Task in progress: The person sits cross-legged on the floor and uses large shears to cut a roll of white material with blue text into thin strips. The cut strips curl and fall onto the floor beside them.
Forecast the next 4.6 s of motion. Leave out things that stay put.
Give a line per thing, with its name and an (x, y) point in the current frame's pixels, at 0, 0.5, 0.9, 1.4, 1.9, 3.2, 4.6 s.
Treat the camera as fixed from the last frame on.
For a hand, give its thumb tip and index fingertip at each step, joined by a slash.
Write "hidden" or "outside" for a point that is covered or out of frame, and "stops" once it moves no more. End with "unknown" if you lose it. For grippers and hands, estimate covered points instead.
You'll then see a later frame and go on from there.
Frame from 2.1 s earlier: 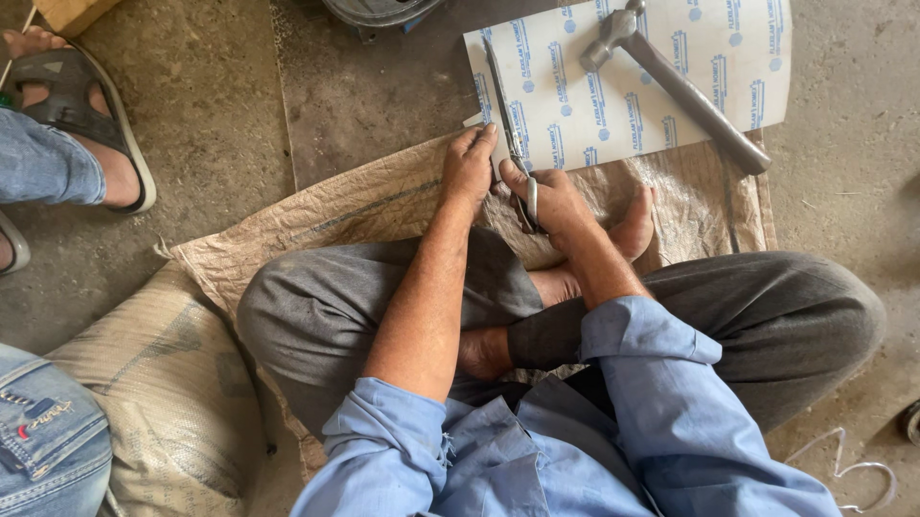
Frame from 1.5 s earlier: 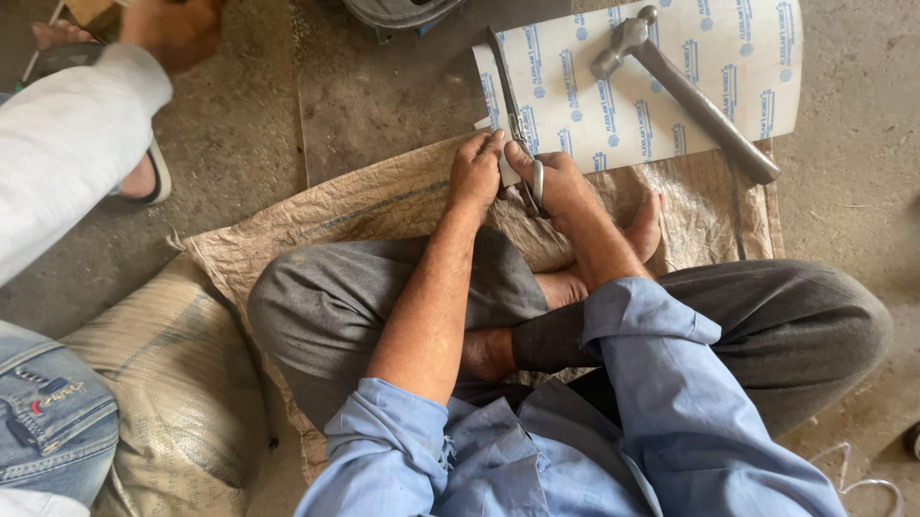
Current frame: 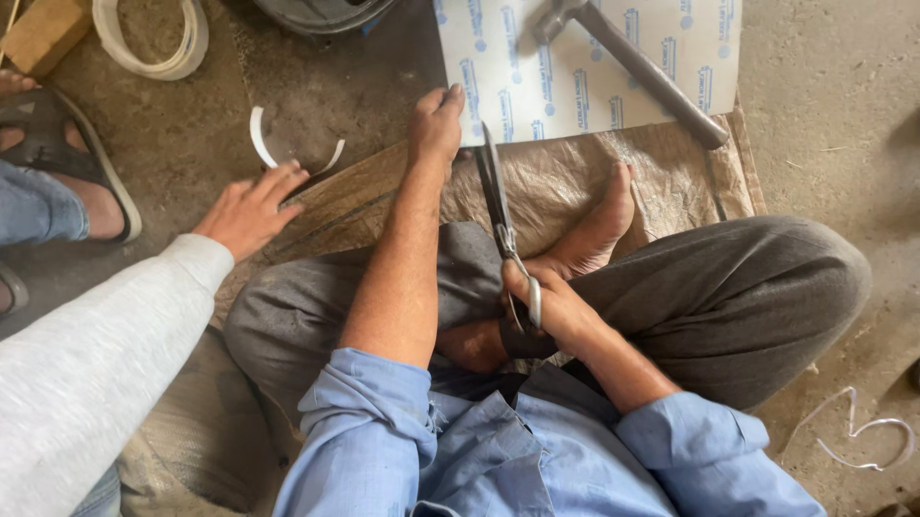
large metal shears: (505, 237) (495, 208) (493, 203) (488, 180) (482, 169) (464, 108) (511, 194)
white sheet with blue print: (592, 57) (586, 62) (585, 59) (584, 63) (584, 58) (574, 48) (594, 59)
left hand: (456, 87)/(469, 101) (453, 96)/(470, 112) (453, 96)/(469, 113) (452, 101)/(456, 106) (453, 100)/(453, 106) (444, 99)/(461, 108) (473, 96)/(485, 112)
right hand: (510, 264)/(503, 297) (491, 226)/(492, 268) (486, 225)/(491, 265) (484, 201)/(490, 242) (474, 187)/(482, 228) (453, 118)/(464, 158) (509, 215)/(507, 258)

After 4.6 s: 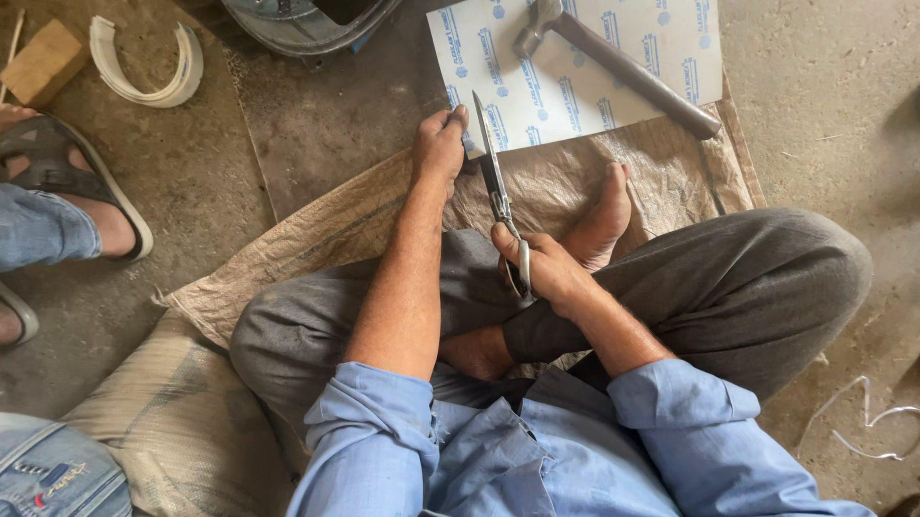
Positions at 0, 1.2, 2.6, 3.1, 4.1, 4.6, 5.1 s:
large metal shears: (502, 205) (495, 191) (475, 138) (461, 109) (536, 299) (529, 217) (564, 116)
white sheet with blue print: (579, 65) (578, 66) (570, 61) (563, 48) (585, 62) (572, 69) (540, 68)
left hand: (460, 108)/(473, 122) (458, 110)/(471, 123) (449, 108)/(462, 117) (444, 106)/(460, 112) (491, 127)/(474, 133) (474, 109)/(470, 129) (434, 104)/(442, 124)
right hand: (500, 227)/(501, 269) (495, 208)/(500, 250) (464, 146)/(467, 177) (452, 122)/(458, 161) (557, 317)/(537, 361) (538, 245)/(525, 283) (548, 135)/(530, 176)

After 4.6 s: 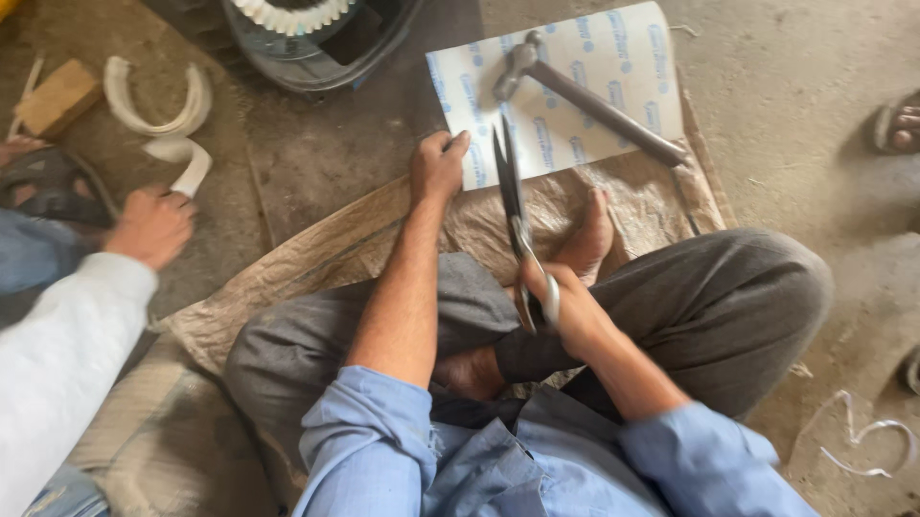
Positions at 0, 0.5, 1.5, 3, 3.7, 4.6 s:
large metal shears: (519, 234) (550, 139) (466, 231) (467, 232) (458, 200) (450, 155)
white sheet with blue print: (558, 98) (525, 97) (529, 106) (536, 105) (531, 97) (523, 84)
left hand: (467, 135)/(463, 154) (429, 130)/(436, 149) stops
right hand: (527, 261)/(517, 298) (535, 157)/(520, 196) (472, 251)/(473, 294) (465, 252)/(468, 289) (456, 218)/(461, 260) (448, 168)/(450, 203)

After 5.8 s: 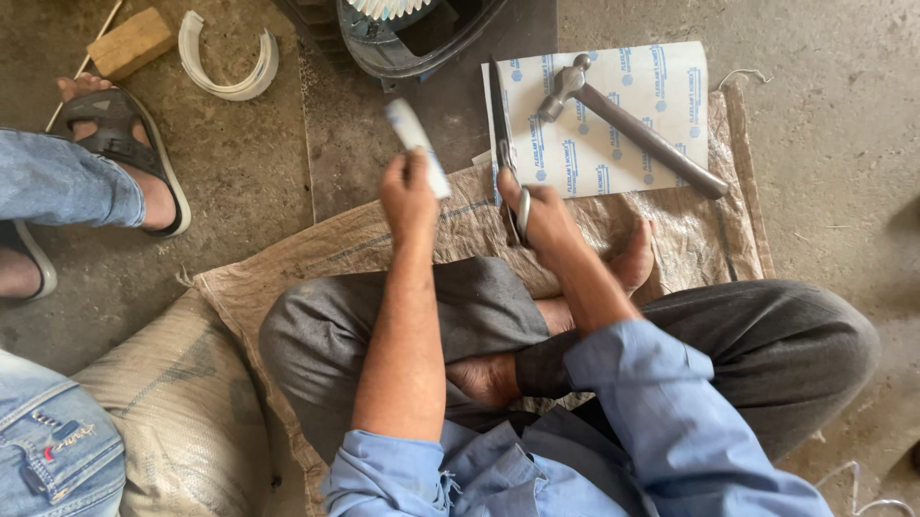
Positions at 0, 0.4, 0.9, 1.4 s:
large metal shears: (505, 155) (541, 313) (550, 307) (536, 249)
white sheet with blue print: (598, 122) (598, 122) (605, 130) (612, 138)
thin white strip: (418, 148) (403, 166) (403, 166) hidden
left hand: (417, 154)/(425, 159) (439, 182)/(428, 193) (507, 165)/(508, 178) (507, 164)/(513, 178)
right hand: (504, 178)/(502, 217) (553, 338)/(538, 364) (565, 325)/(547, 366) (533, 269)/(525, 309)

